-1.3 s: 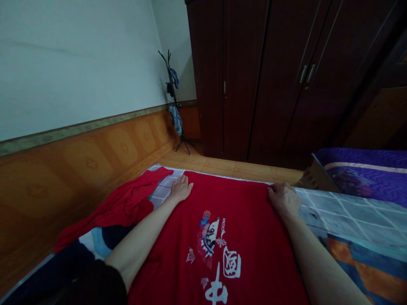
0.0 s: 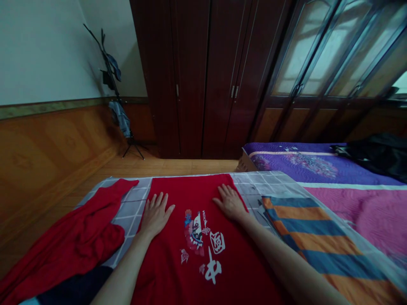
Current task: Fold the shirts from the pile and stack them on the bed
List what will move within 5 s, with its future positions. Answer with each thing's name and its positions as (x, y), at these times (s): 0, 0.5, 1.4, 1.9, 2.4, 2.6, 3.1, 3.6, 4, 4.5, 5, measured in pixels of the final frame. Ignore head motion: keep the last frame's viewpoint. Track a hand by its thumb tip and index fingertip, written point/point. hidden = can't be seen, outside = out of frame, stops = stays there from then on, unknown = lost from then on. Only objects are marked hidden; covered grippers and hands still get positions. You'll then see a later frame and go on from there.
red T-shirt with white Chinese print: (198, 239) (200, 238) (199, 240) (196, 248) (197, 242) (196, 246) (195, 246) (191, 250) stops
right hand: (214, 202)/(219, 190) (197, 198)/(201, 186) (232, 211)/(237, 197) (214, 261)/(212, 232) (215, 263)/(214, 234) (215, 263)/(213, 234) (216, 273)/(209, 248) outside outside outside outside

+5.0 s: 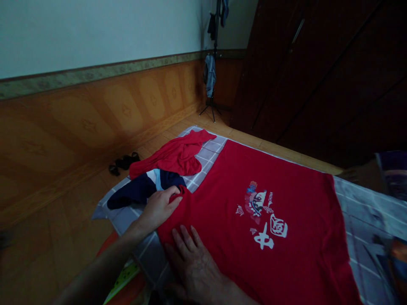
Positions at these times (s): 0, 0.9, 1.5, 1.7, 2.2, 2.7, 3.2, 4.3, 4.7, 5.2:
red T-shirt with white Chinese print: (256, 213) (255, 214) (255, 214) (256, 214) (256, 219) (259, 222) (253, 217) stops
left hand: (180, 196)/(181, 197) (195, 239)/(206, 229) (193, 238)/(200, 234) (194, 244)/(199, 240) (204, 242)/(210, 212) (234, 265)/(253, 243) outside outside outside (262, 303)/outside
right hand: (166, 291)/(164, 246) (209, 207)/(210, 205) (206, 202)/(208, 206) (202, 197)/(205, 199) (239, 217)/(236, 212) outside outside outside outside outside

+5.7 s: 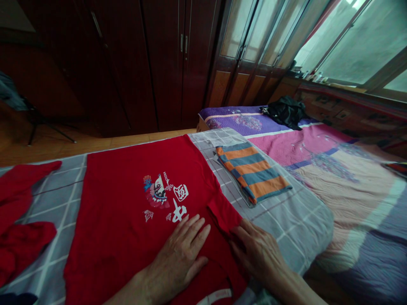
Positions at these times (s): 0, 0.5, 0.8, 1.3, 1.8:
left hand: (202, 256)/(211, 228) (202, 258)/(216, 230) (215, 289)/(227, 255) stops
right hand: (234, 238)/(230, 237) (225, 221)/(219, 216) (215, 217)/(208, 198) (211, 211)/(208, 190) (204, 194)/(209, 175)

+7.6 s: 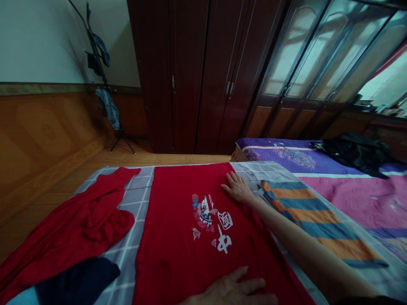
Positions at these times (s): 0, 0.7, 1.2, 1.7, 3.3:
red T-shirt with white Chinese print: (203, 226) (204, 227) (205, 226) (205, 227) (212, 237)
right hand: (220, 187)/(224, 176) (196, 244)/(192, 212) (229, 218)/(227, 197) (276, 286)/(259, 252) outside

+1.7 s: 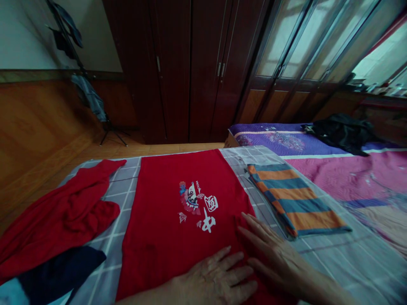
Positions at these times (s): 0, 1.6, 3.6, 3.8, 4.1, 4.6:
red T-shirt with white Chinese print: (191, 211) (196, 219) (196, 198) stops
left hand: outside/(255, 286) outside (147, 179)/(144, 172) (153, 177)/(148, 171) stops
right hand: (253, 256)/(239, 229) (274, 274)/(255, 272) unknown

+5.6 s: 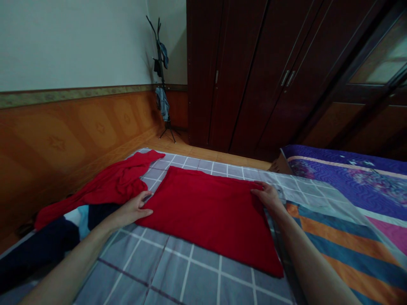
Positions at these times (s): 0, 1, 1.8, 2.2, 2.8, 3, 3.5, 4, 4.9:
left hand: (155, 211)/(154, 194) (246, 282)/(247, 273) (281, 298)/(282, 287) (244, 243)/(244, 226) (259, 269)/(265, 250) (248, 239)/(247, 230) (205, 191)/(200, 179) (185, 175)/(181, 167) (190, 196)/(189, 181)
right hand: (251, 190)/(251, 182) (254, 190)/(253, 182) (254, 185)/(260, 174) (237, 192)/(243, 182) (232, 190)/(238, 180) (237, 190)/(243, 184) (233, 192)/(240, 185) stops

